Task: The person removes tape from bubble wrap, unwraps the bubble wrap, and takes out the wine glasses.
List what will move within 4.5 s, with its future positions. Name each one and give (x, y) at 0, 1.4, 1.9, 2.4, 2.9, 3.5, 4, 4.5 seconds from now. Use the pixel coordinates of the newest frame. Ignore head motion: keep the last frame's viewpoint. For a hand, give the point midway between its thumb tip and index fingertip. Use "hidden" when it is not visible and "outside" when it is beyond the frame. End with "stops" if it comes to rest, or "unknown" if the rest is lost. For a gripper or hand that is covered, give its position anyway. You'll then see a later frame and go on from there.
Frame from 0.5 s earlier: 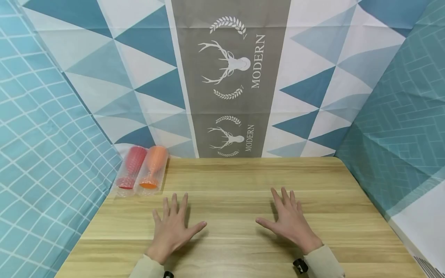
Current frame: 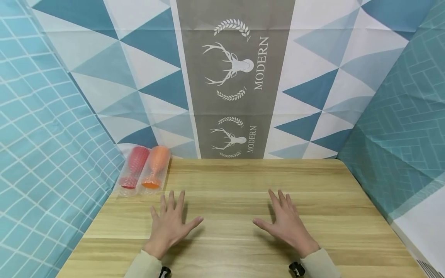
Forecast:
orange wine glass: (156, 168) (156, 168) (156, 168) (158, 164) (157, 164) (157, 164) (160, 165) (167, 170)
clear bubble wrap sheet: (154, 171) (154, 171) (154, 171) (157, 167) (157, 168) (157, 168) (160, 169) (167, 173)
left hand: (187, 205) (163, 179) (158, 174) (156, 171) (155, 172) (153, 173) (156, 176) (166, 179)
right hand: (260, 206) (250, 202) (248, 205) (241, 205) (229, 205) (223, 207) stops

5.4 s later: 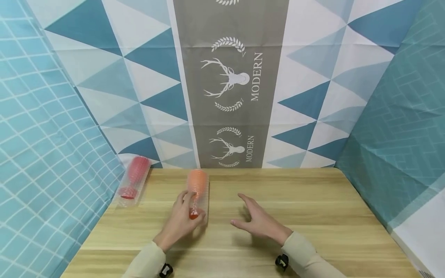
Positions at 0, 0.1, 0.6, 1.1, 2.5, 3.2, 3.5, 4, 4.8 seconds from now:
orange wine glass: (197, 193) (200, 194) (212, 202) (223, 208) (226, 217) (225, 218) (226, 218) (227, 218) (230, 219)
clear bubble wrap sheet: (197, 197) (200, 198) (212, 206) (223, 213) (226, 223) (225, 224) (226, 224) (226, 224) (230, 225)
left hand: (195, 205) (197, 208) (209, 216) (223, 223) (217, 214) (215, 214) (217, 216) (218, 216) (223, 222)

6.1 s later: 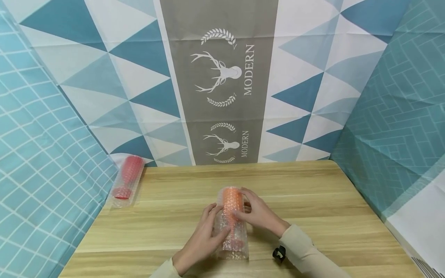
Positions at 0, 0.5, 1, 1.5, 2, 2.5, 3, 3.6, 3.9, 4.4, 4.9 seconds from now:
clear bubble wrap sheet: (234, 223) (232, 224) (231, 225) (231, 225) (230, 227) (232, 227) (230, 228) (233, 228) (234, 229) (234, 230) (236, 232)
left hand: (222, 218) (225, 220) (226, 223) (226, 224) (226, 226) (228, 227) (228, 230) (234, 230) (237, 230) stops
right hand: (231, 203) (231, 203) (231, 205) (232, 207) (232, 210) (234, 212) (234, 214) (237, 204) (236, 197) (230, 198) (229, 199)

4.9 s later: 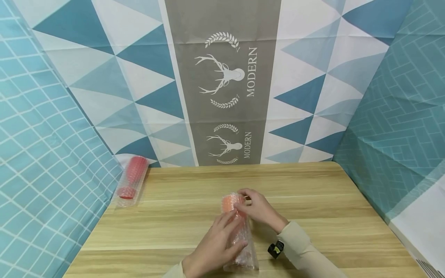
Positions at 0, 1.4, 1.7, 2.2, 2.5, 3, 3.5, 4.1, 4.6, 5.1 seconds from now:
left hand: (241, 232) (221, 216) (223, 218) (224, 219) (225, 219) stops
right hand: (232, 199) (233, 205) (233, 206) (233, 205) (234, 200) (230, 198) (234, 201) (237, 201) (244, 203) (249, 204)

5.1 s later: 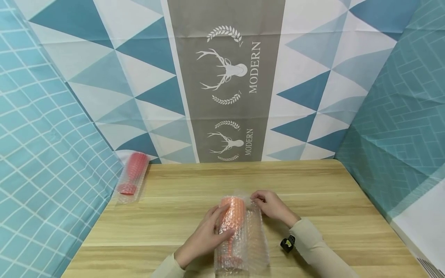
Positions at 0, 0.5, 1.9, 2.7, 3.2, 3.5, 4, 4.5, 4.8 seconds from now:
left hand: (228, 219) (231, 219) (238, 219) (235, 219) (231, 219) (235, 219) (238, 219) stops
right hand: (250, 202) (249, 194) (245, 194) (254, 197) (259, 197) (258, 193) (249, 187) (240, 190) (243, 195)

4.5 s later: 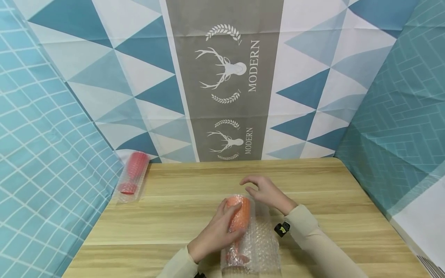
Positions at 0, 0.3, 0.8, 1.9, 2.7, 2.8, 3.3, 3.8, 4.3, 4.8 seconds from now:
orange wine glass: (237, 228) (237, 227) (236, 227) (232, 228) stops
left hand: (239, 218) (239, 218) (237, 218) (229, 217) (225, 212) (226, 213) (230, 215) stops
right hand: (239, 188) (243, 193) (246, 198) (248, 195) (248, 194) (247, 194) (237, 189) (238, 199) (234, 201) (235, 195)

